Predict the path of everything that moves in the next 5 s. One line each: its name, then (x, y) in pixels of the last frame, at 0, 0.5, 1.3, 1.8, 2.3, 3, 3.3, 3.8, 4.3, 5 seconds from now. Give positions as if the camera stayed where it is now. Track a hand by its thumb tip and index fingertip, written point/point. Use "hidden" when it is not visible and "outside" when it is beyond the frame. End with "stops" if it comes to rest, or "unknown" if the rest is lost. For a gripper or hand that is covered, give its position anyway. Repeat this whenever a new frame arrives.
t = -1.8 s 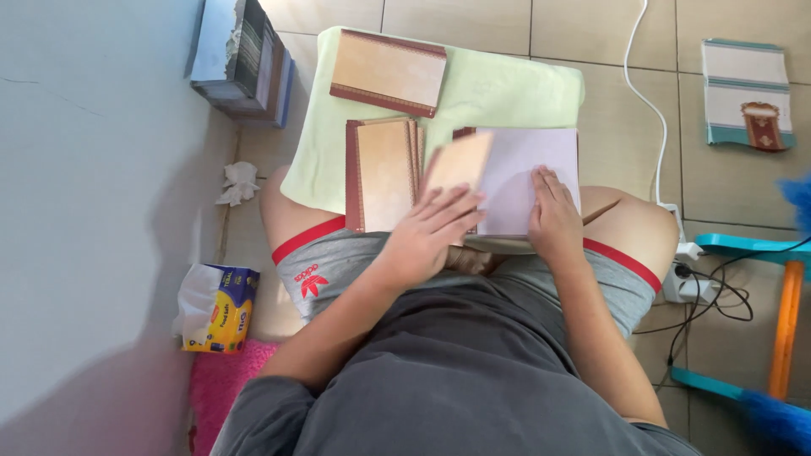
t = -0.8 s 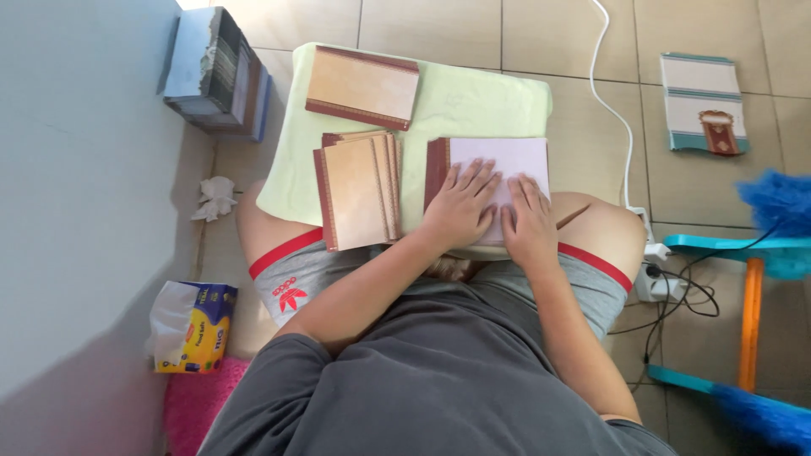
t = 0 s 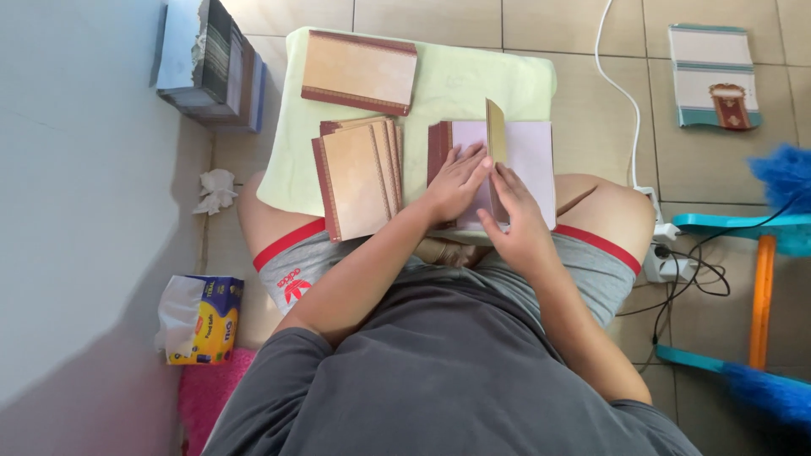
tan card with maroon border: (494, 162) (490, 164) (476, 169) (475, 165) (473, 165) (472, 166) (476, 164) (471, 164) stops
left hand: (491, 161)/(495, 161) (492, 164)/(495, 157) (494, 163)/(499, 122) (491, 142)/(484, 105) (491, 141)/(479, 106) (488, 143)/(477, 108) (490, 141)/(478, 106) (486, 141)/(476, 107) (490, 140)/(475, 106) (492, 142)/(497, 104)
right hand: (478, 211)/(489, 168) (506, 187)/(519, 159) (508, 196)/(499, 165) (499, 153)/(501, 123) (507, 203)/(502, 168) (505, 208)/(500, 173) (501, 142)/(503, 112) (505, 206)/(506, 169) (503, 178)/(505, 145) (504, 173)/(499, 139)

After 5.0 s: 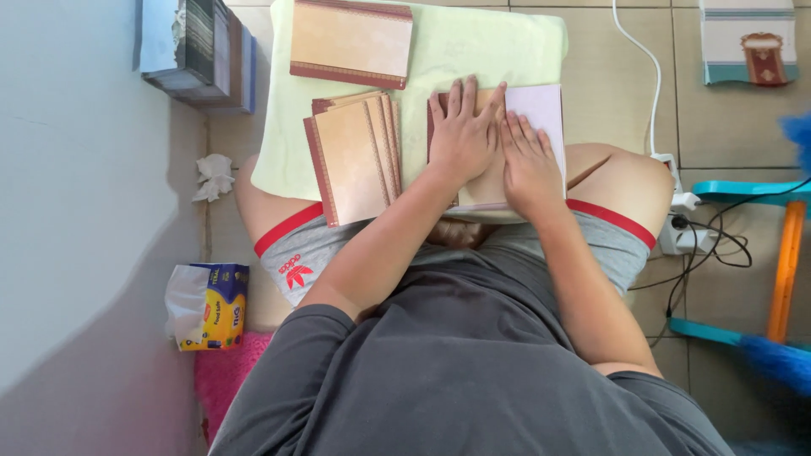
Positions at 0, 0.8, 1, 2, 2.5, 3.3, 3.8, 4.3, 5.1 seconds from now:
tan card with maroon border: (473, 147) (473, 148) (475, 148) (448, 155) (361, 157) stops
tan card with maroon border: (537, 111) (537, 111) (537, 111) (537, 111) (537, 111) (537, 140) (544, 134) (560, 136) (516, 143)
left hand: (496, 123)/(500, 82) (495, 124)/(492, 85) (496, 124)/(493, 84) (473, 224)/(490, 195) (409, 223)/(426, 173) (519, 151)/(512, 122) (526, 148)/(513, 122) (520, 144)/(511, 121) (502, 151)/(510, 119)
right hand: (508, 157)/(503, 120) (512, 162)/(511, 127) (512, 173)/(514, 138) (517, 143)/(518, 123) (535, 146)/(552, 117) (539, 171)/(551, 138) (536, 178)/(538, 139) (491, 200)/(523, 147) (510, 188)/(501, 160)

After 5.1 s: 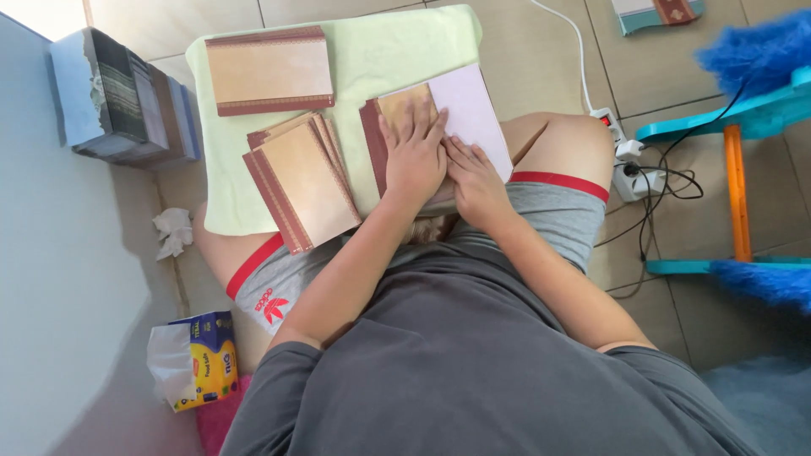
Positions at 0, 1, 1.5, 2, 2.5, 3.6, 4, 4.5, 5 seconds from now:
left hand: (442, 143)/(442, 110) (434, 124)/(414, 89) (430, 125)/(413, 89) (431, 123)/(416, 89) (436, 129)/(429, 88) (435, 121)/(426, 84) (432, 117)/(414, 83) stops
right hand: (455, 179)/(440, 154) (453, 158)/(440, 125) (456, 173)/(444, 139) (432, 122)/(427, 87) (442, 135)/(435, 100) (457, 171)/(446, 137) (430, 112)/(425, 82) (459, 171)/(447, 136) (445, 147)/(434, 116)

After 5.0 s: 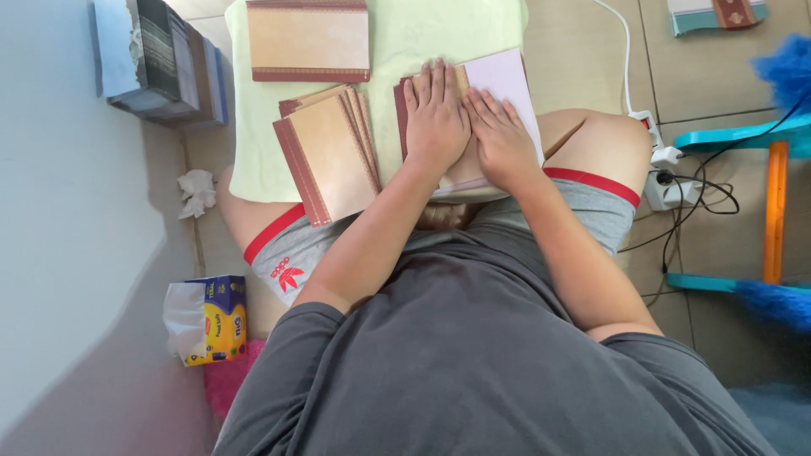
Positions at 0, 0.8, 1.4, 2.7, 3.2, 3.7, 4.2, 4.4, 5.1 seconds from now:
tan card with maroon border: (444, 130) (443, 126) (457, 142) (329, 151) stops
tan card with maroon border: (502, 81) (502, 81) (502, 81) (475, 119) (473, 116) (474, 115) (444, 117) (437, 123) (441, 125)
left hand: (461, 104)/(446, 66) (466, 101)/(446, 62) (488, 170)/(486, 129) (488, 141)/(485, 95) (484, 114)/(482, 103) (481, 118)/(476, 102) (442, 121)/(417, 65) (449, 119)/(431, 64) (462, 99)/(446, 59)
right hand: (475, 132)/(466, 99) (480, 142)/(476, 107) (485, 93)/(473, 62) (504, 144)/(538, 111) (485, 156)/(481, 121) (483, 152)/(489, 118) (473, 159)/(461, 129) (477, 159)/(459, 126) (473, 139)/(465, 106)

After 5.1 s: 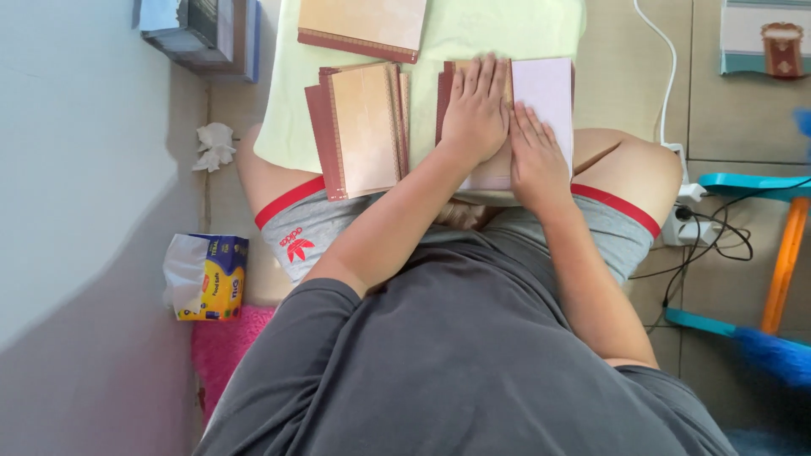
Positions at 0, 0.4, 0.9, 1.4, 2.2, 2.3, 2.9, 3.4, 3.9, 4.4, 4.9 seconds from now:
tan card with maroon border: (482, 125) (481, 117) (480, 125) (477, 127) (476, 126) (477, 124) (476, 122) (370, 118) (359, 124) stops
tan card with maroon border: (544, 96) (544, 96) (544, 96) (544, 96) (544, 96) (544, 96) (544, 96) (544, 96) (544, 96) (522, 97) (489, 88)
left hand: (505, 102)/(498, 59) (505, 100)/(498, 59) (503, 102)/(496, 58) (501, 106)/(493, 63) (501, 104)/(491, 61) (502, 102)/(489, 62) (497, 145)/(517, 108) (387, 170)/(416, 131) (493, 137)/(487, 100) (509, 144)/(513, 100) (513, 125)/(509, 110)
right hand: (512, 145)/(511, 110) (505, 99)/(510, 63) (516, 142)/(510, 109) (515, 171)/(510, 134) (514, 154)/(516, 119) (513, 124)/(512, 92) (534, 142)/(538, 105) (540, 143)/(545, 107) (540, 137)/(548, 106) (548, 141)/(576, 110) (520, 150)/(518, 121)

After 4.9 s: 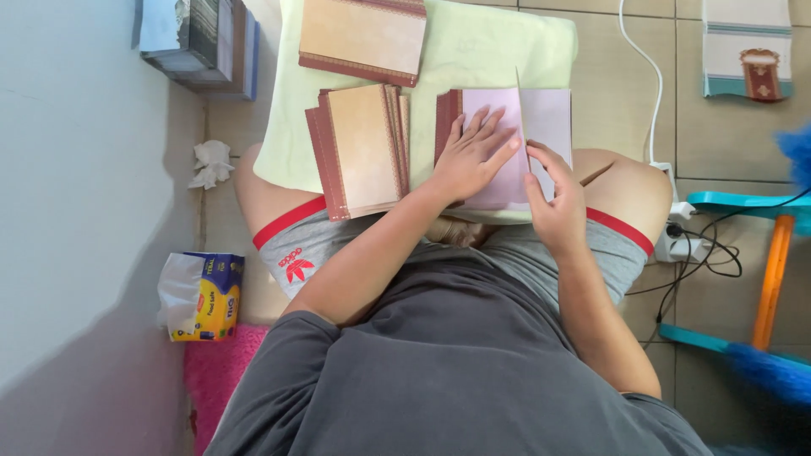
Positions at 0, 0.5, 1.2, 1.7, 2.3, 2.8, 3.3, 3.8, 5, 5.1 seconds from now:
tan card with maroon border: (513, 143) (515, 140) (483, 153) stops
left hand: (518, 148)/(513, 133) (516, 146)/(510, 131) (506, 139)/(507, 92) (506, 133)/(499, 95) (506, 128)/(497, 92) (507, 127)/(506, 89) (509, 136)/(501, 86) (505, 135)/(507, 86) (504, 116)/(494, 80) (507, 124)/(493, 82)
right hand: (526, 175)/(524, 146) (529, 173)/(555, 132) (514, 194)/(503, 159) (516, 174)/(513, 139) (508, 131)/(509, 97) (513, 133)/(517, 102) (518, 183)/(521, 146) (515, 183)/(519, 147) (515, 137)/(523, 101) (516, 166)/(524, 129)

